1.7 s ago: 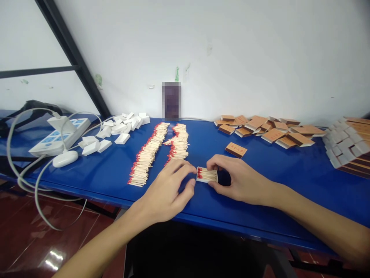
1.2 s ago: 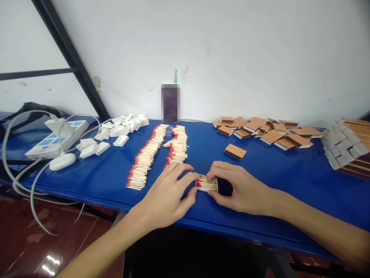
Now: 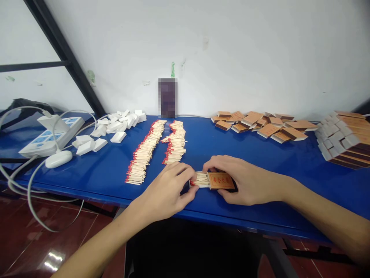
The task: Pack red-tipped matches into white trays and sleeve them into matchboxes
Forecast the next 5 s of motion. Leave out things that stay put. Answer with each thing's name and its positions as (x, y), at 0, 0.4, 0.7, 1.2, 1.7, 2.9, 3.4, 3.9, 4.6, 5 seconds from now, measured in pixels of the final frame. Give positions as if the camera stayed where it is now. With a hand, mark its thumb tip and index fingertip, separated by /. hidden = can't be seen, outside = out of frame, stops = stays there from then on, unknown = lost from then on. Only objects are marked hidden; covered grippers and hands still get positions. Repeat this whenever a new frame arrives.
brown matchbox sleeve: (221, 181) (222, 182) (223, 184) (217, 177) (207, 180) (204, 179) (204, 179) (333, 171) (339, 168) (342, 167)
left hand: (196, 186)/(196, 184) (196, 186)/(201, 188) (197, 186)/(203, 185) (196, 184)/(202, 174) (196, 189)/(206, 166) (192, 188)/(209, 170) (192, 188)/(208, 170) (192, 185)/(202, 182) (189, 180)/(199, 184) (127, 135)/(126, 132)
right hand: (222, 189)/(206, 177) (222, 193)/(204, 177) (222, 193)/(206, 177) (216, 187)/(206, 172) (206, 190)/(200, 175) (205, 190)/(196, 176) (205, 188)/(198, 177) (337, 178)/(320, 168) (316, 163)/(304, 158) (232, 139)/(224, 132)

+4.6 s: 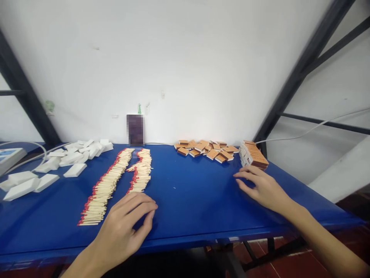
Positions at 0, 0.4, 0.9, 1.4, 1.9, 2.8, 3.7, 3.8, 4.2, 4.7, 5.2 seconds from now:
brown matchbox sleeve: (183, 151) (183, 151) (180, 168) (183, 174) stops
empty white tray: (75, 170) (80, 166) (70, 176) (145, 214) (138, 218) (157, 222) (169, 194) (169, 194) (170, 193) (172, 192) (174, 191)
small bunch of red-tipped matches: hidden hidden hidden (138, 190) (138, 191) hidden (134, 201) stops
left hand: (151, 207)/(159, 209) (91, 168)/(90, 164) (80, 172)/(81, 177) (145, 227)/(156, 225) (139, 225)/(146, 216) (146, 232)/(149, 210) (123, 231)/(138, 231) (120, 234)/(139, 239) (112, 240)/(124, 248) (95, 218)/(119, 203) (90, 212)/(117, 195)
right hand: (239, 177)/(234, 175) (190, 163)/(185, 158) (183, 174)/(179, 172) (149, 191)/(148, 193) (143, 194)/(144, 197) (144, 199)/(145, 200) (172, 200)/(156, 193) (167, 200)/(156, 192) (143, 207)/(146, 206) (140, 201)/(144, 202) (137, 203)/(144, 205)

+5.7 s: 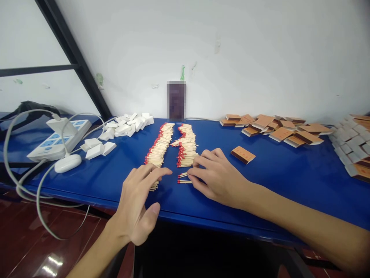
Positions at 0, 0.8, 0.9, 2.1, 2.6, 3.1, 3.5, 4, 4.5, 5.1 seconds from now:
small bunch of red-tipped matches: (184, 178) (185, 179) (185, 178) (187, 184) (187, 186) stops
left hand: (164, 195)/(172, 174) (176, 176)/(183, 177) (177, 177)/(183, 179) (184, 185)/(183, 186) (183, 186)/(183, 188) (183, 188)/(183, 189) (183, 188)/(185, 186) (184, 189)/(187, 177) (172, 186)/(183, 176) (172, 181)/(182, 177)
right hand: (190, 175)/(193, 178) (192, 177)/(194, 181) (192, 176)/(194, 181) (191, 170)/(187, 167) (190, 171)/(190, 171) (192, 174)/(192, 174) (192, 174)/(191, 173) (193, 173)/(192, 173) (193, 176)/(193, 177) (193, 177)/(195, 179)

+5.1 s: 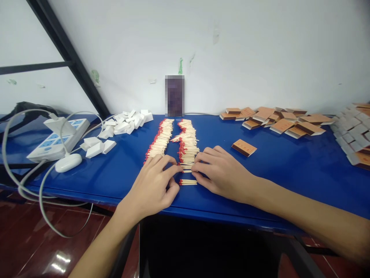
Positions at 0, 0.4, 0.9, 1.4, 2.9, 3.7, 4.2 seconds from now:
left hand: (173, 177)/(183, 172) (175, 185)/(184, 184) (173, 185)/(182, 185) (173, 174)/(181, 170) (175, 175)/(183, 171) (174, 173)/(181, 167) (174, 174)/(181, 168)

